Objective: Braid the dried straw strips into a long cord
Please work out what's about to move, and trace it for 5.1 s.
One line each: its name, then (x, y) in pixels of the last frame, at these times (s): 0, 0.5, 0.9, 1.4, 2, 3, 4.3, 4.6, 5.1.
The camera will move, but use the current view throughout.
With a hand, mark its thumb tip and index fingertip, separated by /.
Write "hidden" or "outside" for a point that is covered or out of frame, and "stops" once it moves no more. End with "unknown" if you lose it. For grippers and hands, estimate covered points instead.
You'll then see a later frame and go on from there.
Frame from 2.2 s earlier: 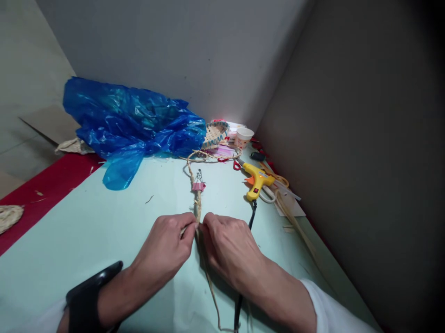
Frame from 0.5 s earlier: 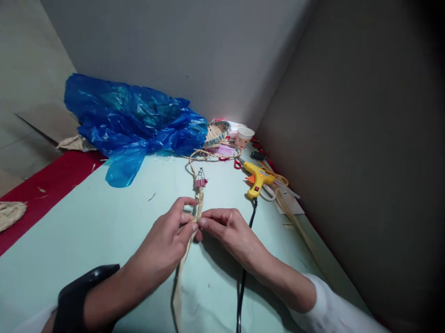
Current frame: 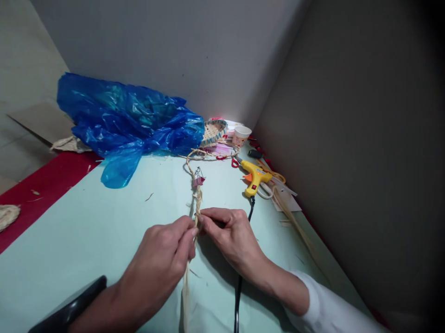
left hand: (195, 229)/(191, 249) (196, 246)/(201, 248) (198, 222)/(191, 235) (202, 217)/(200, 230) (201, 223)/(195, 237) (204, 223)/(196, 209) (200, 243)/(200, 257) (197, 252)/(204, 254) (199, 221)/(197, 230)
right hand: (203, 218)/(199, 236) (201, 218)/(195, 234) (198, 219)/(191, 230) (203, 221)/(194, 234) (203, 243)/(198, 245) (196, 222)/(203, 241) (202, 230)/(205, 252) (196, 226)/(193, 244) (198, 228)/(187, 250)

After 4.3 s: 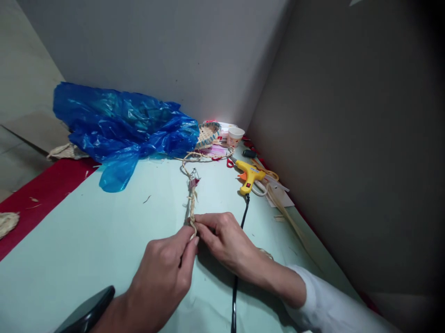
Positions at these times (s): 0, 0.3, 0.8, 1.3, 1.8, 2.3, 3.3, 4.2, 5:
braided straw cord: (192, 205) (192, 205) (192, 205) (193, 207) (194, 207) (189, 208) (173, 193) (169, 179) (170, 178)
left hand: (197, 240)/(197, 253) (194, 249)/(202, 251) (195, 219)/(194, 228) unknown
right hand: (198, 228)/(202, 248) (192, 224)/(190, 241) (194, 225)/(185, 246) (203, 232)/(206, 241) (198, 259)/(189, 253) (203, 194)/(201, 198) (198, 172)/(200, 173) (197, 178)/(200, 171) (196, 179)/(194, 175)

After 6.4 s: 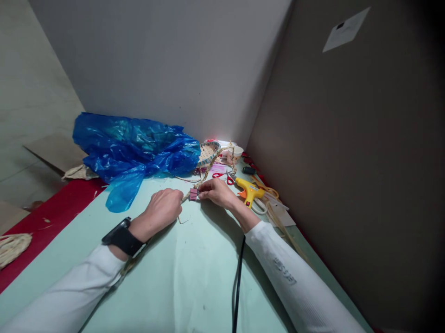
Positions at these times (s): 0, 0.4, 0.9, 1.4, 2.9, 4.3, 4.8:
braided straw cord: (186, 196) (187, 200) (191, 207) (194, 208) (196, 211) (192, 213) (193, 214)
left hand: (176, 204)/(179, 210) (190, 219)/(182, 233) (196, 223)/(194, 229) (200, 220)/(193, 226) (197, 229)/(195, 240) (198, 229)/(196, 234) (196, 229)/(196, 224)
right hand: (200, 197)/(197, 195) (199, 199)/(195, 191) (197, 216)/(193, 226) (201, 229)/(200, 231) (197, 222)/(198, 235) (202, 215)/(199, 216) (195, 223)/(196, 238)

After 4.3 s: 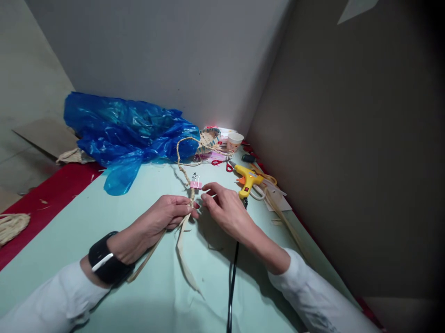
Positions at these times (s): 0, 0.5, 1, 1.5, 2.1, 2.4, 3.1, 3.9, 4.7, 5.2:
dried straw strip: (286, 223) (286, 223) (286, 223) (286, 223) (286, 223) (286, 223) (286, 223) (279, 200) (246, 247) (245, 253)
left hand: (198, 211)/(195, 216) (196, 211)/(195, 207) (196, 217)/(196, 229) (197, 207)/(188, 221) (202, 207)/(198, 211) (199, 212)/(196, 220) (199, 209)/(193, 219) (202, 206)/(190, 217) (195, 210)/(192, 218) (199, 209)/(195, 217)
right hand: (202, 198)/(198, 200) (195, 206)/(195, 220) (197, 205)/(195, 219) (196, 207)/(192, 215) (205, 210)/(200, 219) (205, 213)/(203, 219) (207, 214)/(209, 224) (272, 193)/(273, 200) (196, 208)/(203, 210) (201, 206)/(204, 213)

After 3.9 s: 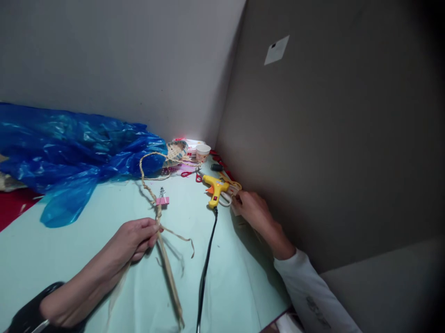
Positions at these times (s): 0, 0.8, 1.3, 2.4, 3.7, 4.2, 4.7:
dried straw strip: (240, 205) (207, 259) (207, 266) (189, 267) (176, 278) hidden hidden
thin dried straw strip: hidden hidden hidden (178, 259) (172, 269) (190, 244) (177, 282)
right hand: (236, 200)/(238, 205) (158, 228)/(168, 227) (165, 224)/(168, 230) (162, 229)/(166, 232) (164, 230)/(165, 234) unknown

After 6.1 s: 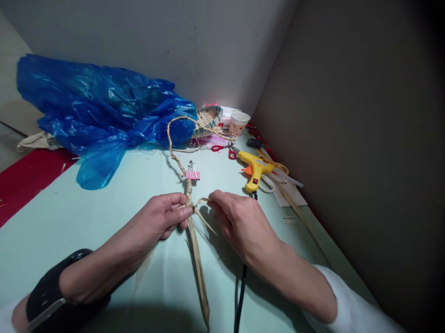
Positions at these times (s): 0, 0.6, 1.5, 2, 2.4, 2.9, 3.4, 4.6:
thin dried straw strip: (207, 224) (202, 219) (193, 215) (197, 216) (197, 213) (196, 212) (202, 275) (186, 286)
left hand: (196, 208)/(187, 219) (196, 210)/(187, 220) (194, 203)/(188, 219) (196, 206)/(191, 217) (200, 213)/(200, 216) (199, 211)/(200, 212) (198, 210)/(195, 207) (180, 214)/(183, 222)
right hand: (216, 206)/(214, 215) (211, 205)/(209, 211) (207, 234)/(197, 221) (203, 217)/(199, 230) (204, 223)/(206, 230) (198, 222)/(198, 229) (197, 213)/(201, 213) (195, 213)/(192, 228)

